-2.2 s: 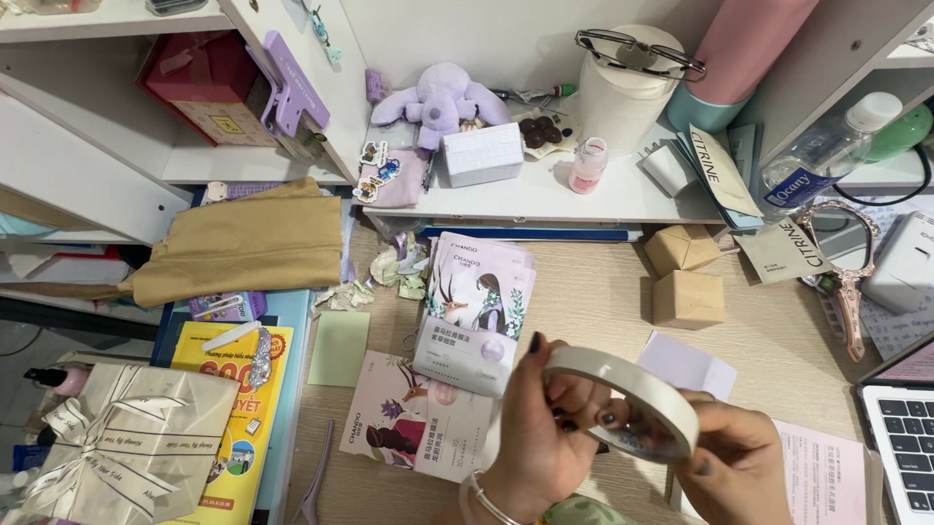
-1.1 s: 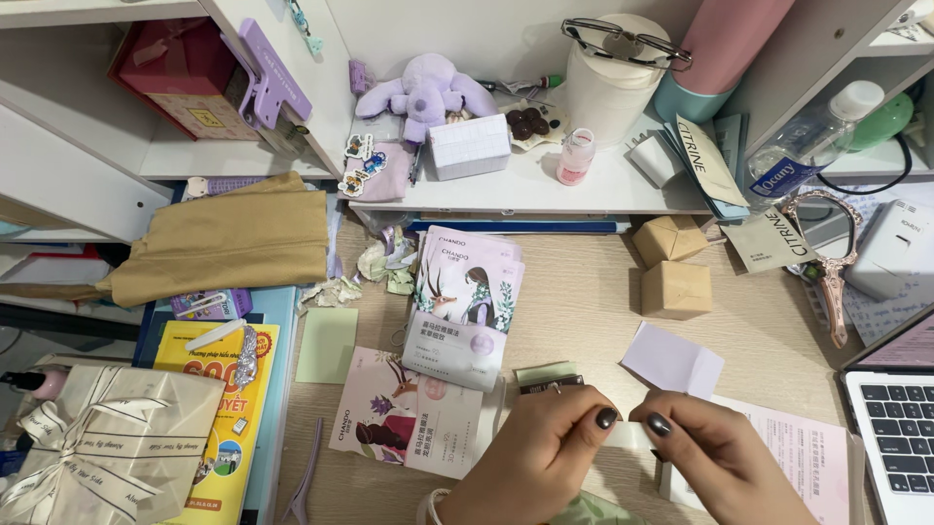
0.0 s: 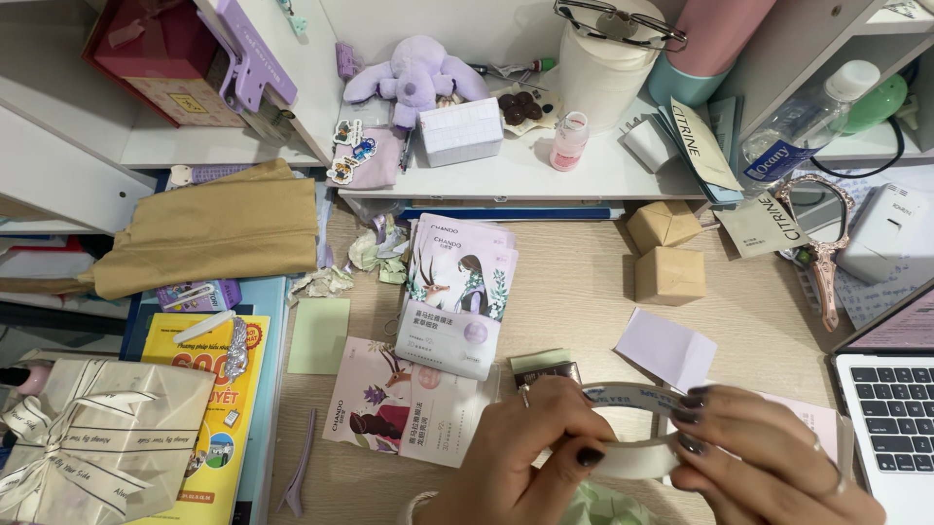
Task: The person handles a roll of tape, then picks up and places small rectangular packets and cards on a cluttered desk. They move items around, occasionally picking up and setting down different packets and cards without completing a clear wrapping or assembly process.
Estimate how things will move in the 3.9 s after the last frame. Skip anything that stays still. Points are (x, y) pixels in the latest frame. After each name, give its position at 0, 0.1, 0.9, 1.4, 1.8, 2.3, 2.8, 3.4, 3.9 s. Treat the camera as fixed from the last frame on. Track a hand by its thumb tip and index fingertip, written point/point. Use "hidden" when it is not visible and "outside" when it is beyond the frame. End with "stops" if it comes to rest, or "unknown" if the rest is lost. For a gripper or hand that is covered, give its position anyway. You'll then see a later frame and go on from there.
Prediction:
roll of clear tape: (628, 432) (639, 440) (634, 432) (620, 432) (623, 427) (669, 427) (627, 430) (647, 432) (617, 433)
left hand: (603, 444)/(599, 444) (589, 447)/(595, 448) (619, 410)/(605, 439) (536, 372)/(551, 419) (624, 439)/(602, 449) (589, 429)/(612, 423) (615, 431)/(609, 428) (580, 444)/(615, 427) (595, 440)/(612, 430)
right hand: (675, 474)/(696, 445) (688, 476)/(707, 447) (662, 443)/(652, 442) (710, 454)/(667, 452) (654, 441)/(646, 433) (743, 396)/(714, 436) (633, 410)/(630, 431) (720, 379)/(701, 425) (649, 402)/(636, 417)

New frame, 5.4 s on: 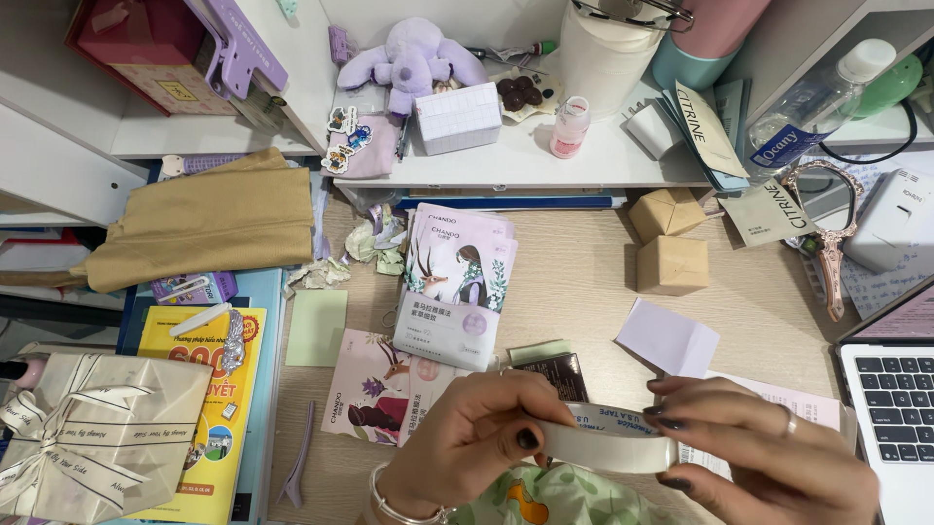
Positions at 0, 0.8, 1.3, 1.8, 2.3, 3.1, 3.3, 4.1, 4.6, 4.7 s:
roll of clear tape: (606, 439) (614, 442) (613, 421) (614, 414) (611, 426) (614, 451) (611, 451) (610, 432) stops
left hand: (534, 432)/(569, 424) (535, 427)/(572, 427) (524, 400)/(566, 396) (534, 409)/(576, 406) (548, 424)/(582, 426) (561, 474)/(591, 458) (562, 471)/(590, 458) (578, 468)/(590, 443) stops
right hand: (673, 477)/(673, 430) (693, 471)/(696, 444) (707, 451)/(713, 426) (710, 417)/(706, 417) (695, 429)/(682, 393) (699, 466)/(696, 452) (724, 464)/(690, 449) (695, 440)/(698, 417) (681, 443)/(688, 419) (683, 444)/(697, 423)

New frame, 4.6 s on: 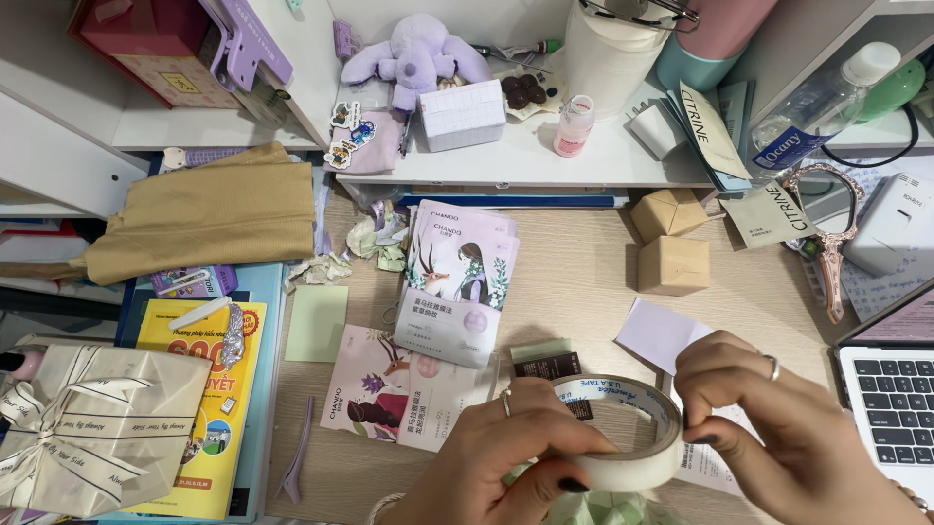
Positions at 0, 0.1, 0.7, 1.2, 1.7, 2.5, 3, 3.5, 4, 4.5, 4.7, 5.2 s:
roll of clear tape: (613, 432) (616, 433) (629, 414) (629, 409) (615, 412) (623, 404) (609, 386) (629, 372) (624, 366) (627, 380) (636, 387) (647, 423)
left hand: (592, 478)/(597, 450) (590, 472)/(593, 447) (589, 452)/(603, 430) (601, 449)/(610, 430) (635, 467)/(625, 439) (629, 447)/(614, 437) (571, 435)/(576, 443) (285, 479)/(282, 452) (349, 373)/(349, 357) (380, 306)/(384, 311) (374, 305)/(374, 296) (400, 340)/(397, 328)
right hand: (684, 445)/(692, 421) (686, 446)/(700, 425) (717, 404)/(718, 386) (701, 393)/(702, 386) (688, 414)/(678, 414) (693, 405)/(703, 402) (675, 369)/(640, 338) (653, 376)/(644, 347) (655, 372)/(637, 346) (690, 363)/(672, 352) (683, 387)/(670, 366) (655, 375)/(635, 352)

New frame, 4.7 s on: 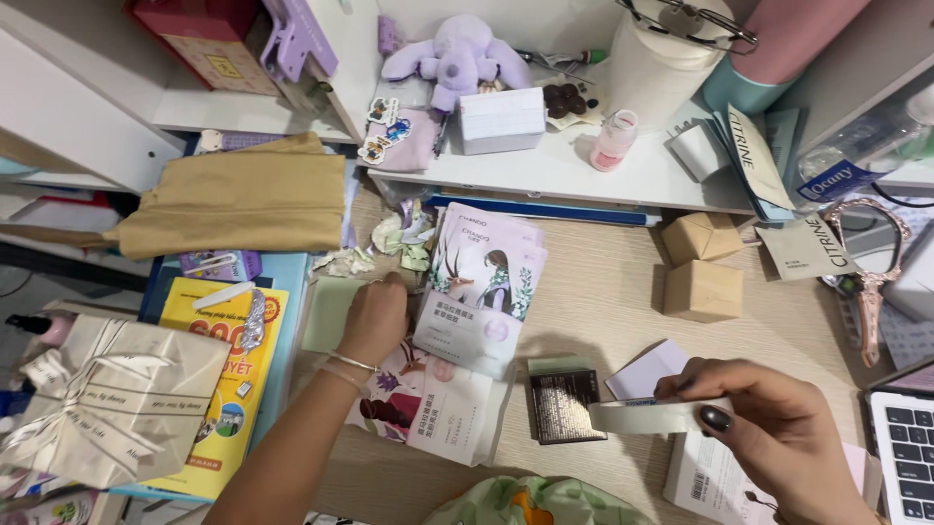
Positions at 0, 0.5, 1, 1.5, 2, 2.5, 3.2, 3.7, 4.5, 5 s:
roll of clear tape: (660, 417) (667, 454) (600, 426) (666, 454) (693, 486) (693, 519) (667, 462) (612, 439) (553, 432) (498, 395)
small metal scissors: hidden (448, 344) (598, 365) (593, 394) (637, 476) (626, 496) (398, 374) (402, 363) stops
left hand: (394, 304)/(395, 295) (420, 345)/(418, 332) (565, 403)/(565, 358) (589, 406)/(602, 376) (597, 510)/(616, 468) (584, 513)/(616, 511) (403, 389)/(409, 356) (599, 456)/(607, 409) (528, 364)/(556, 371) (451, 357)/(474, 365)
right hand: (710, 423)/(698, 399) (678, 405)/(659, 379) (624, 395)/(612, 377) (691, 376)/(651, 344) (695, 401)/(643, 363) (657, 419)/(628, 388) (726, 402)/(673, 417) (661, 433)/(651, 418) (787, 378)/(779, 364) (734, 328)/(733, 300)

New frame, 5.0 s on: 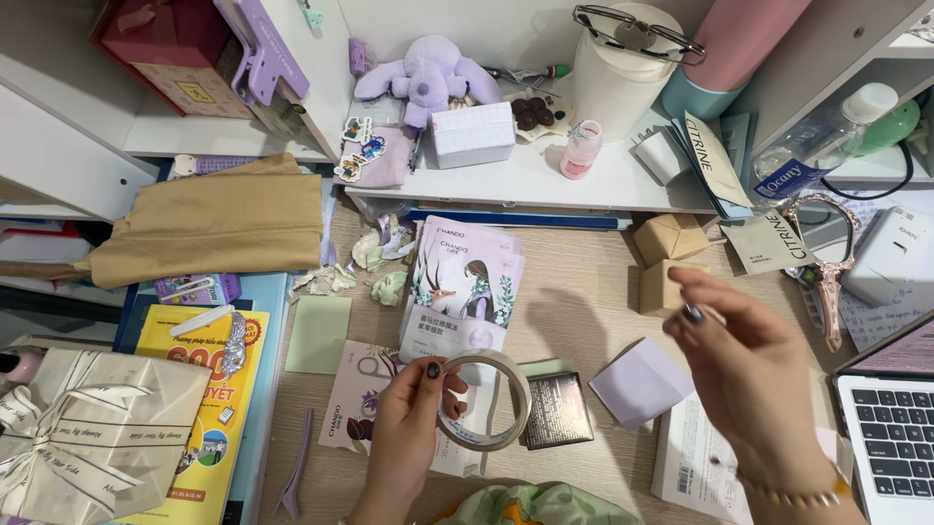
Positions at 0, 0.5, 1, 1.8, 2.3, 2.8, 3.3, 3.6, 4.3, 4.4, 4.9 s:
roll of clear tape: (483, 400) (498, 409) (522, 373) (534, 392) (498, 414) (466, 399) (472, 389) (525, 399) (570, 417) (567, 423) (576, 425)
left hand: (436, 364)/(459, 371) (448, 370)/(470, 372) (506, 409)/(499, 382) (585, 462)/(551, 429) (519, 425)/(513, 445) (492, 414)/(477, 443) (491, 423)/(480, 429) (549, 461)/(531, 426) (595, 463)/(582, 465) (593, 458)/(583, 462) (577, 456)/(580, 462)
right hand: (697, 320)/(694, 294) (605, 208)/(607, 204) (610, 249)/(608, 242) (588, 413)/(604, 397) (825, 217)/(834, 182) (620, 229)/(605, 207) (592, 200)/(620, 160) (586, 352)/(561, 305) (651, 438)/(627, 420) (648, 458)/(631, 431) (669, 453)/(638, 430)

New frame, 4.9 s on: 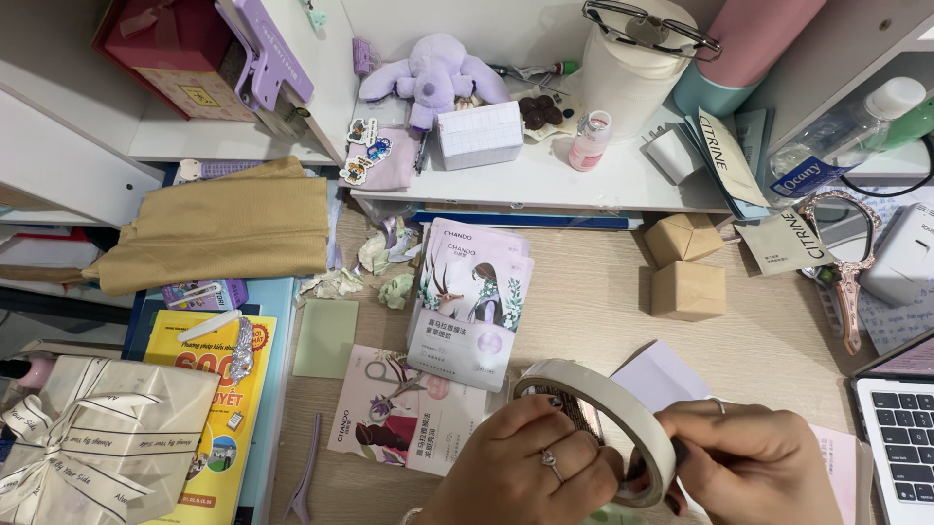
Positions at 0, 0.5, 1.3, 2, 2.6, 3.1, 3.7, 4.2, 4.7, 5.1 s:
roll of clear tape: (593, 433) (591, 439) (596, 453) (602, 465) (601, 464) (605, 477) (616, 484) (608, 481) (598, 479) (596, 475)
left hand: (595, 468)/(599, 474) (591, 468)/(591, 476) (569, 482)/(579, 472) (561, 479)/(569, 475) (555, 477)/(577, 475) (532, 457)/(549, 476) (568, 465)/(557, 482) (539, 474)/(546, 481) (525, 483)/(529, 484) (518, 486)/(525, 482)
right hand: (688, 461)/(656, 438) (677, 474)/(642, 451) (684, 471)/(639, 445) (695, 480)/(664, 468) (695, 469)/(669, 452) (684, 470)/(665, 445) (685, 472)/(674, 469) (710, 495)/(675, 488) (683, 481)/(648, 473) (681, 472)/(662, 454)

